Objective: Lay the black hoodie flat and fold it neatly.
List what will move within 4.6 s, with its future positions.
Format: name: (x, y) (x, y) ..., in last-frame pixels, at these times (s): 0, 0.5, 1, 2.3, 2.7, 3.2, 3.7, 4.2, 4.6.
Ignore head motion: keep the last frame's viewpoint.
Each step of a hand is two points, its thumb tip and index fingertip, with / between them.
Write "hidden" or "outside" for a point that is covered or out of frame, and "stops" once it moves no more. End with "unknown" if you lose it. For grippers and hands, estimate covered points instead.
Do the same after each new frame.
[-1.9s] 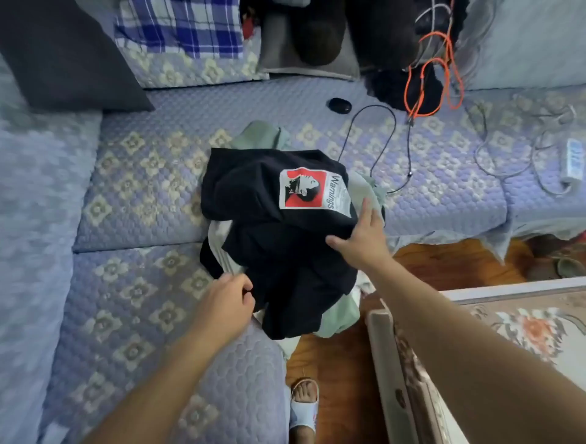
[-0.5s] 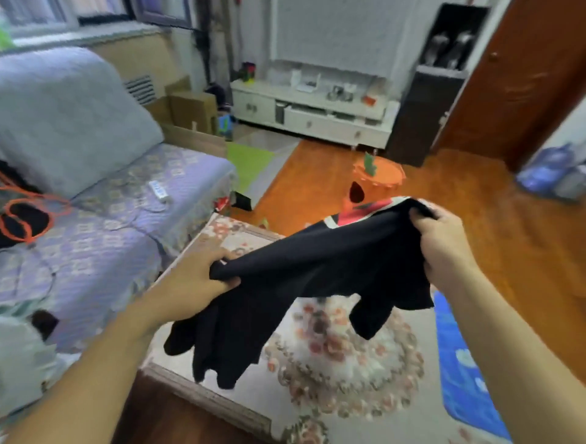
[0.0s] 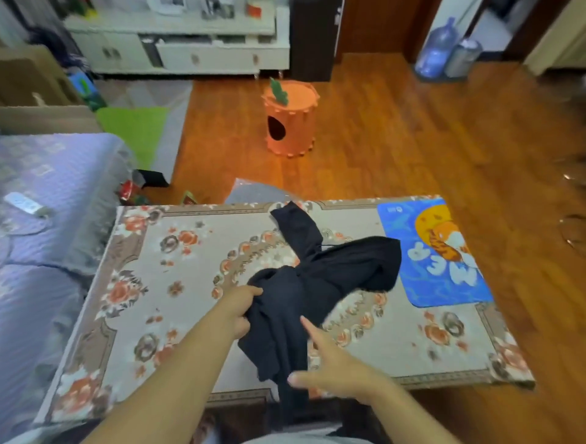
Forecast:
black hoodie: (307, 286) (315, 281) (331, 292) (348, 301) (352, 307) (340, 314) (338, 344) (342, 73) (311, 87)
left hand: (264, 295)/(257, 281) (275, 286)/(271, 270) (320, 340)/(304, 292) (282, 331)/(289, 327) (284, 333)/(296, 330) (262, 359)/(262, 360) (213, 410)/(220, 409) outside (97, 24)/(86, 26)
right hand: (289, 379)/(299, 319) (318, 296)/(306, 292) (346, 270)/(331, 272) (286, 369)/(317, 317) (294, 346)/(296, 317) (427, 343)/(417, 329) outside/(401, 430) outside (525, 29)/(518, 23)

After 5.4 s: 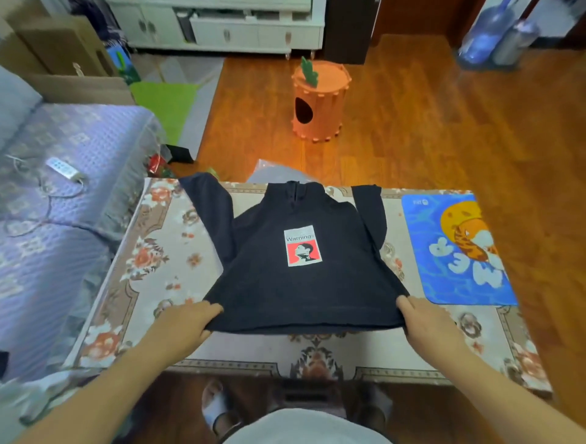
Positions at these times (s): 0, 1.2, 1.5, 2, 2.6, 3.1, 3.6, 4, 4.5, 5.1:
black hoodie: (304, 261) (306, 267) (306, 255) (312, 260) (316, 266) (295, 276) (284, 249) (282, 246) (265, 261) (252, 252)
left hand: (210, 323)/(221, 307) (299, 259)/(298, 245) (305, 246)/(302, 232) (304, 248)/(302, 233) (300, 245)/(294, 237) (260, 268)/(261, 261) (197, 205)/(196, 202) (170, 201)/(163, 183) (121, 281)/(110, 284) (122, 246)/(118, 239)
right hand: (414, 330)/(407, 320) (379, 251)/(380, 243) (355, 198)/(362, 188) (423, 184)/(427, 181) (482, 273)/(491, 271) (276, 242)/(278, 228) (249, 237)/(252, 223) (250, 237)/(252, 224) (250, 237)/(253, 224) (243, 211)/(242, 207)

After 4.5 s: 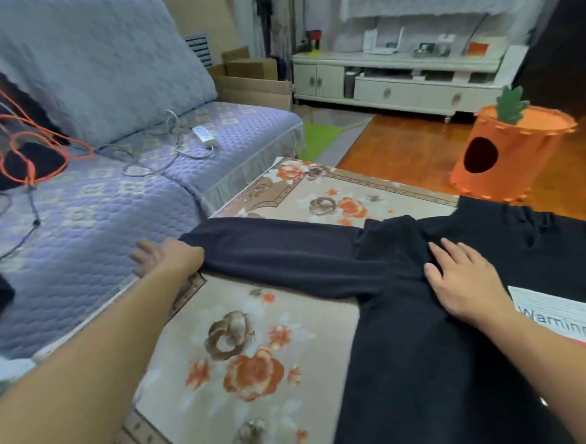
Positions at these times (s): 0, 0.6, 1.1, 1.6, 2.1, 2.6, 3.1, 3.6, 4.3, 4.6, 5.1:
black hoodie: (476, 320) (434, 291) (530, 429) outside outside outside (548, 347) (502, 300) (535, 315) (517, 312) (512, 309)
left hand: (192, 254)/(176, 254) (218, 209)/(218, 198) (388, 363)/(367, 319) (329, 422)/(300, 416) outside outside (487, 244)/(473, 222) (478, 233)/(467, 213) (479, 233)/(467, 215) (479, 232)/(467, 215) (444, 217)/(455, 196)
right hand: (429, 263)/(433, 245) (423, 213)/(421, 208) (552, 338)/(560, 307) outside unknown

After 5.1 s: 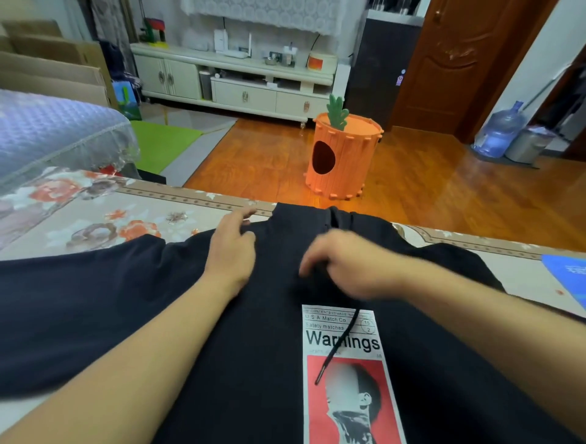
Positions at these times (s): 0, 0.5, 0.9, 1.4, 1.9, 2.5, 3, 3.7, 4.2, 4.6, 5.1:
black hoodie: (320, 330) (317, 314) (328, 321) (328, 318) (324, 314) (325, 307) (340, 337) (344, 364) (337, 341) (345, 341) outside
left hand: (246, 234)/(257, 208) (271, 241)/(282, 234) (285, 251)/(286, 228) (312, 256)/(324, 265) (345, 212)/(317, 210) (243, 254)/(241, 248) (240, 257)/(241, 238) (220, 295)/(233, 233) (294, 238)/(281, 220) (286, 186)/(280, 195) (177, 336)/(176, 345)
right hand: (339, 264)/(302, 275) (321, 205)/(334, 208) (380, 223)/(375, 215) (388, 217)/(383, 206) (384, 215)/(380, 204) (391, 224)/(381, 212) (433, 290)/(437, 252) (474, 315)/(439, 273) (401, 252)/(412, 223) (426, 208)/(417, 208) (544, 367)/(525, 361)

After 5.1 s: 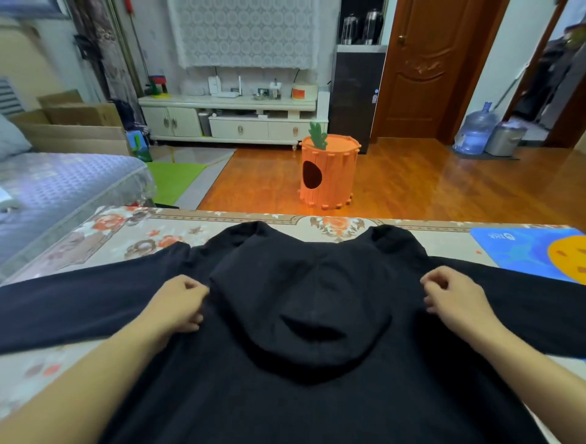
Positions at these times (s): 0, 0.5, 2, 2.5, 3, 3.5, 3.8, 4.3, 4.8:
black hoodie: (311, 343) (315, 321) (318, 374) (317, 380) (333, 389) (384, 323) (393, 320) (383, 322) (360, 412)
left hand: (206, 291)/(206, 296) (240, 251)/(238, 240) (308, 329)/(306, 330) (296, 371)/(303, 344) (365, 342)/(350, 333) (452, 279)/(441, 254) (439, 283)/(430, 255) (450, 279)/(427, 256) (306, 281)/(319, 290)
right hand: (430, 287)/(419, 285) (396, 255)/(388, 244) (342, 343)/(334, 339) (309, 337)/(322, 325) (518, 326)/(499, 320) outside outside outside (527, 271)/(501, 198)

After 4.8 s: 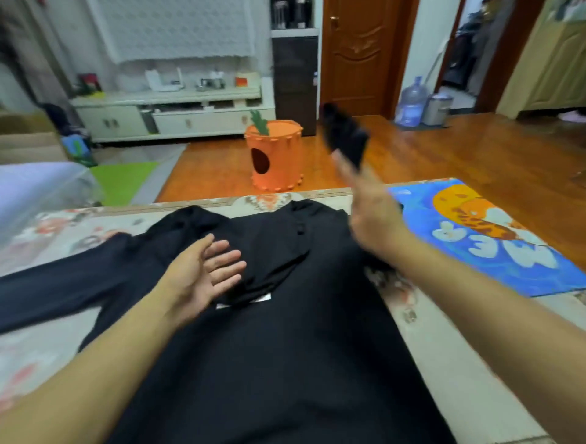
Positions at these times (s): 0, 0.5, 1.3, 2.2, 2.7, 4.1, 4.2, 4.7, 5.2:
black hoodie: (256, 320) (250, 339) (255, 332) (240, 323) (195, 299) (191, 309) (206, 315) (218, 328) (232, 333)
left hand: (214, 238)/(231, 246) (212, 308)/(215, 314) (162, 316)/(165, 314) (224, 326)/(221, 291) outside (148, 301)/(165, 278) (136, 317)/(154, 311) (112, 320)/(121, 315) (91, 294)/(94, 285)
right hand: (363, 207)/(337, 157) (357, 291)/(359, 258) (376, 253)/(372, 246) (283, 242)/(294, 223) (132, 276)/(143, 257) (219, 213)/(198, 232) (233, 236)/(223, 253) (296, 244)/(293, 237) (322, 282)/(348, 263)

